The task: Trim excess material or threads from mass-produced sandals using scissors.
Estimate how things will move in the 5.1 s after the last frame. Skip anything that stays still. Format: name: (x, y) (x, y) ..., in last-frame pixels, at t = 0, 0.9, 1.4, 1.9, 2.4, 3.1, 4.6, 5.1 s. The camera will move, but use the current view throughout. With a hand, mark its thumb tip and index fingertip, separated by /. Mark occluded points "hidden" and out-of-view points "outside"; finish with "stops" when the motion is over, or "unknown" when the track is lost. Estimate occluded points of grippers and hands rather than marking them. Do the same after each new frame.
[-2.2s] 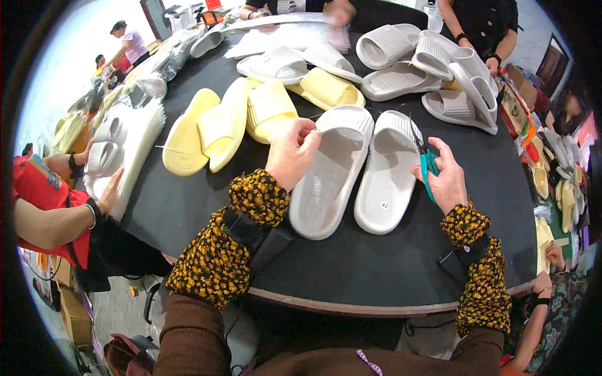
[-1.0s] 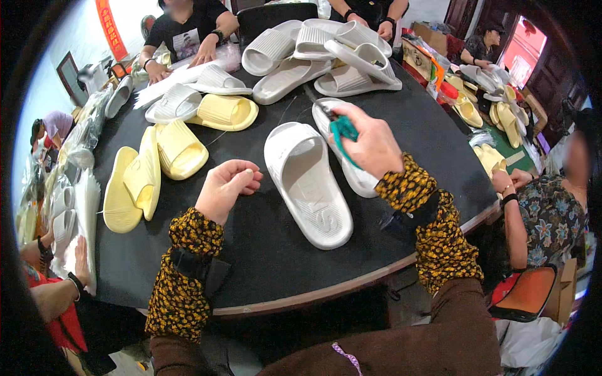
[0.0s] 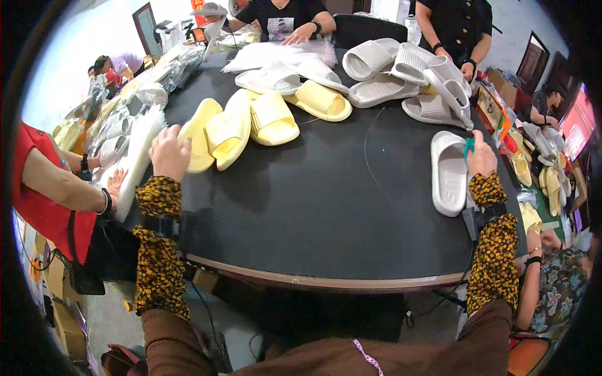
teal-handled scissors: (468, 144) (426, 124) (426, 125) (415, 142) (416, 145) (410, 149) stops
light grey slide sandal: (449, 173) (475, 158) stops
light grey slide sandal: (470, 179) (501, 170) stops
yellow slide sandal: (198, 134) (245, 117) (396, 116) (383, 132) (388, 132) (377, 129) stops
yellow slide sandal: (230, 129) (287, 127) (382, 178) (374, 184) (374, 185) (371, 179) stops
thin clear plastic tie: hidden hidden hidden (326, 121) (346, 157) (329, 146) stops
left hand: (182, 137)/(176, 127) (227, 149)/(226, 120) (358, 137)/(386, 119) (325, 139)/(315, 128) (343, 134)/(342, 126) (319, 109)/(319, 105) (317, 112)/(318, 108) (315, 108)/(316, 104)
right hand: (471, 147)/(475, 132) (413, 134)/(419, 111) (415, 130)/(421, 114) (407, 147)/(413, 132) (406, 150)/(411, 138) (408, 157)/(412, 137) (414, 162)/(414, 136) (413, 159)/(414, 140)

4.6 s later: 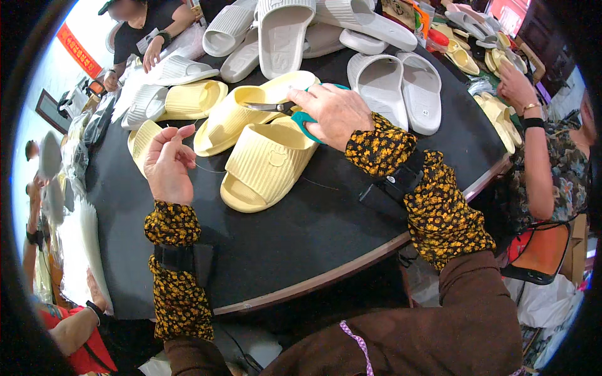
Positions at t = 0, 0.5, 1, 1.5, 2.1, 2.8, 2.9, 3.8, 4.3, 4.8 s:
teal-handled scissors: (293, 113) (292, 112) (304, 111) (314, 86) (311, 78) (301, 91) (297, 97) (276, 126) (292, 110) (303, 96)
yellow slide sandal: (240, 115) (239, 114) (243, 118) (241, 105) (235, 116) (243, 111) (240, 109) (225, 111) (208, 112) (200, 128)
yellow slide sandal: (267, 162) (267, 159) (270, 163) (278, 134) (263, 162) (260, 161) (259, 162) (263, 152) (275, 136) (272, 131)
thin clear plastic tie: (199, 167) (198, 170) (106, 201) (152, 346) hidden hidden hidden hidden hidden hidden
left hand: (176, 134)/(175, 129) (171, 131)/(171, 126) (113, 235)/(108, 225) (158, 348)/(153, 343) (131, 327)/(119, 316) (196, 142)/(198, 144) (198, 142)/(205, 148) (183, 144)/(190, 146) (162, 144)/(167, 143) (164, 146)/(169, 146)
right hand: (305, 121)/(290, 94) (302, 119)/(293, 98) (308, 117)/(296, 93) (306, 95)/(304, 71) (306, 85)/(306, 63) (300, 94)/(298, 76) (294, 101)/(292, 81) (270, 144)/(272, 118) (282, 127)/(283, 98) (292, 119)/(292, 84)

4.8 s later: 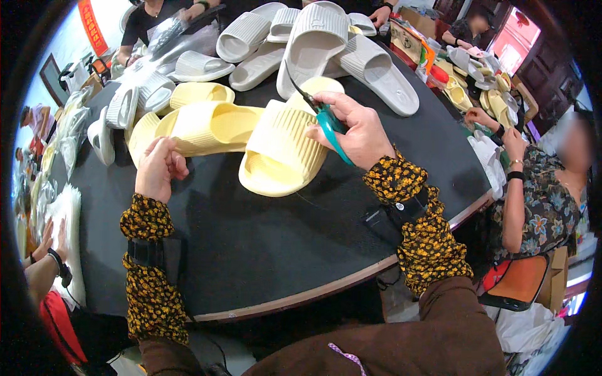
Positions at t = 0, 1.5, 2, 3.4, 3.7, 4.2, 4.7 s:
teal-handled scissors: (322, 115) (279, 216) (279, 215) (287, 185) (337, 124) (368, 112) (309, 150)
yellow slide sandal: (209, 128) (212, 166) (220, 172) (242, 135) (351, 67) (418, 118) (417, 132)
yellow slide sandal: (287, 143) (279, 261) (286, 262) (277, 227) (298, 147) (342, 131) (358, 111)
left hand: (171, 138)/(175, 139) (163, 131)/(169, 126) (182, 140)/(189, 116) (195, 136)/(195, 124) (189, 138)/(196, 136) (182, 141)/(186, 134) (163, 139)/(161, 133)
right hand: (309, 134)/(313, 102) (290, 251)/(248, 178) (290, 251)/(248, 182) (281, 215)/(270, 169) (313, 132)/(333, 98) (345, 108)/(364, 85) (294, 168)/(301, 136)

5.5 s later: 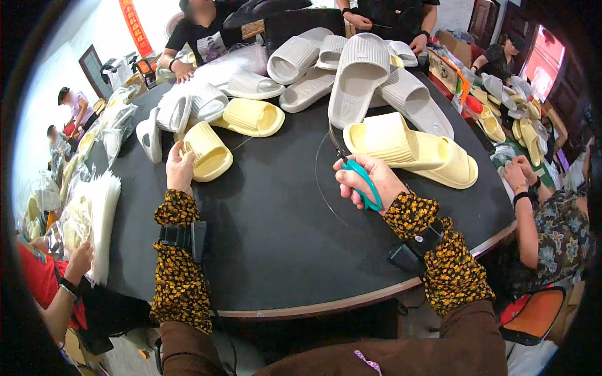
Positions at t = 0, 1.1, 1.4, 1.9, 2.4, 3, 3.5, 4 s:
teal-handled scissors: (350, 166) (365, 150) (367, 151) (361, 153) (356, 152) (361, 154) (356, 155) (337, 191)
yellow slide sandal: (207, 151) (290, 212) (288, 212) (286, 215) (286, 215) (286, 215) (286, 215) (263, 164)
yellow slide sandal: (247, 118) (247, 118) (247, 118) (247, 118) (277, 146) (291, 165) (255, 128) (241, 115)
left hand: (190, 153)/(182, 142) (269, 190)/(276, 184) (247, 160)/(256, 165) (238, 154)/(241, 149) (252, 157)/(254, 145) (283, 180)/(289, 178) (239, 151)/(242, 146) (225, 147)/(227, 133)
right hand: (337, 174)/(337, 172) (352, 150)/(348, 149) (350, 154)/(348, 151) (346, 156)/(345, 152) (342, 157)/(340, 152) (345, 157)/(344, 151) (341, 160)/(340, 152) (323, 209)/(323, 180)

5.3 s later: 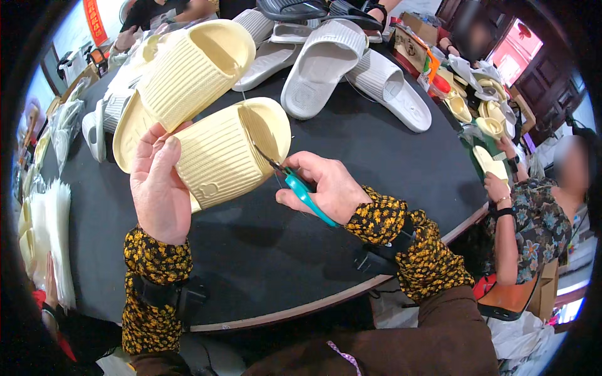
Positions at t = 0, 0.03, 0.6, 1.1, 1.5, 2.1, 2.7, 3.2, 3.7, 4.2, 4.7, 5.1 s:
teal-handled scissors: (294, 181) (295, 181) (298, 175) (308, 157) (312, 152) (309, 153) (308, 151) (305, 158) (312, 148) (307, 157) (307, 156) (313, 148)
yellow slide sandal: (221, 158) (221, 158) (225, 156) (230, 163) (233, 171) (236, 183) (233, 182) (234, 186) (233, 187) (228, 177) (232, 182) (233, 182)
yellow slide sandal: (184, 86) (185, 87) (192, 88) (205, 93) (212, 93) (230, 101) (227, 100) (231, 104) (231, 103) (220, 98) (227, 102) (227, 100)
left hand: (170, 140)/(170, 119) (170, 140)/(169, 119) (179, 147)/(174, 122) (187, 148)/(185, 125) (192, 150)/(194, 132) (200, 154)/(202, 140) (196, 152)/(198, 138) (201, 155)/(203, 142) (202, 155)/(204, 141) (194, 154)/(193, 138) (201, 156)/(199, 141) (205, 157)/(203, 142)
right hand: (278, 199)/(283, 173) (278, 199)/(283, 173) (281, 193)/(289, 161) (287, 173)/(296, 148) (293, 167)/(304, 136) (293, 168)/(300, 144) (291, 168)/(300, 141) (289, 172)/(295, 146) (293, 163)/(301, 140) (292, 173)/(303, 146) (291, 169)/(302, 145) (294, 162)/(306, 136)

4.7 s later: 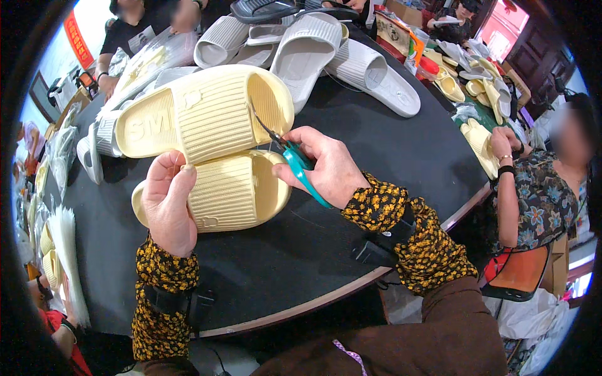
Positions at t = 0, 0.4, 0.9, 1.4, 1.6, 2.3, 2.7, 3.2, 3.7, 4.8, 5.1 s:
teal-handled scissors: (292, 156) (296, 147) (297, 144) (301, 142) (299, 144) (299, 145) (297, 146) (303, 142) (294, 149) (307, 141) (282, 153)
yellow slide sandal: (216, 192) (217, 192) (222, 192) (222, 193) (223, 193) (220, 192) (222, 197) (222, 197) (220, 195) (234, 194) (219, 197)
yellow slide sandal: (205, 113) (205, 111) (203, 108) (208, 112) (205, 112) (205, 114) (223, 139) (223, 139) (214, 142) (201, 147) (197, 156)
left hand: (186, 170)/(182, 155) (190, 170)/(186, 156) (196, 174)/(193, 161) (195, 175)/(191, 160) (195, 175)/(191, 162) (185, 170)/(183, 157) (182, 167)/(189, 150) (173, 161)/(183, 152) (194, 160)/(206, 152) (179, 149)/(180, 138) (158, 149)/(158, 147)
right hand: (276, 172)/(286, 145) (278, 164)/(288, 136) (280, 162)/(292, 131) (281, 156)/(291, 130) (281, 160)/(291, 128) (283, 157)/(290, 134) (281, 159)/(288, 136) (282, 155)/(292, 129) (280, 166)/(290, 133) (291, 156)/(302, 122) (269, 170)/(272, 131)

